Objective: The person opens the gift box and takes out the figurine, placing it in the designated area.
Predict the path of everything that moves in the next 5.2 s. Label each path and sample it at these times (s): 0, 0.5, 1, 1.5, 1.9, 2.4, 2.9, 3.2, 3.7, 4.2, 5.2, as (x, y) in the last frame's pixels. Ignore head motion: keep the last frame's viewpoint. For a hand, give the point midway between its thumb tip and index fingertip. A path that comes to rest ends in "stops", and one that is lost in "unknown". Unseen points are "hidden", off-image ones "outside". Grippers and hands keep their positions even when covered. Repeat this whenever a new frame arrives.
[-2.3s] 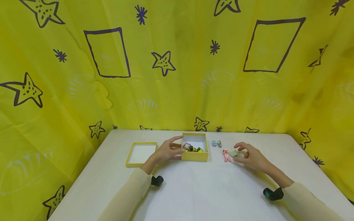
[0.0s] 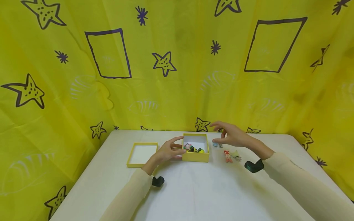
right hand: (214, 135) (207, 135) (200, 137) (196, 139) (193, 142) (191, 145) (190, 145) (189, 145) stops

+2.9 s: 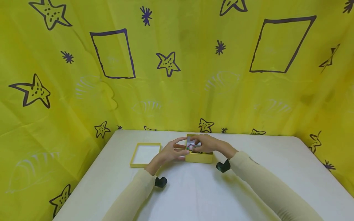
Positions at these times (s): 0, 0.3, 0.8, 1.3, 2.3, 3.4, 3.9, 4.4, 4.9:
white and pink figurine: (191, 147) (191, 147) (191, 146) (192, 145) (191, 143) (194, 141) (196, 138) stops
right hand: (193, 146) (193, 146) (192, 147) (191, 149) (192, 148) (195, 143) (198, 139) (199, 138) (200, 137)

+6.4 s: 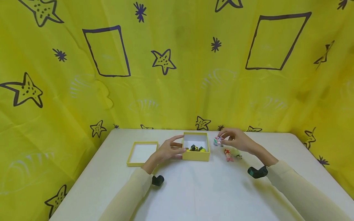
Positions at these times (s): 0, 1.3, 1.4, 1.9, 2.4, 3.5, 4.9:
white and pink figurine: (218, 141) (218, 154) stops
right hand: (222, 141) (221, 153) (221, 153) (221, 153) (222, 152) (223, 148) (219, 138)

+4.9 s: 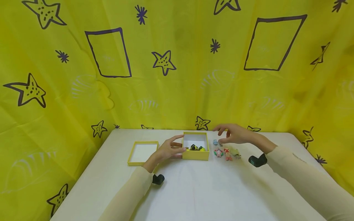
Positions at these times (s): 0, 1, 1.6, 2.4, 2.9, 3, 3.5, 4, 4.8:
yellow minion figurine: (202, 149) (202, 149) (202, 149) (202, 149) (202, 149) (202, 149) (202, 148) (202, 146) (199, 141)
right hand: (219, 138) (208, 136) (203, 140) (200, 146) (203, 149) (203, 150) (204, 151) (203, 150) (200, 142)

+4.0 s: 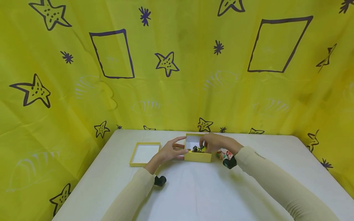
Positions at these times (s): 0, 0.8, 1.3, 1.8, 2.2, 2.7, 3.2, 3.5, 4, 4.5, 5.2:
yellow minion figurine: (204, 148) (202, 143) (199, 139) (197, 138) (198, 138) (200, 139) (205, 142) (210, 145) (216, 152) (220, 156) (220, 166)
right hand: (206, 152) (203, 144) (202, 140) (200, 139) (201, 139) (203, 140) (208, 143) (213, 146) (220, 153) (224, 158) (224, 167)

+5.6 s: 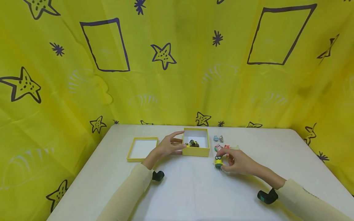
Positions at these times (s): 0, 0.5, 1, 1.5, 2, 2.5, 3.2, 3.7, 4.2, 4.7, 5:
right hand: (222, 163) (222, 163) (222, 163) (223, 163) (224, 160) (225, 154) (213, 142) (206, 136) (198, 136) (197, 141) (197, 143)

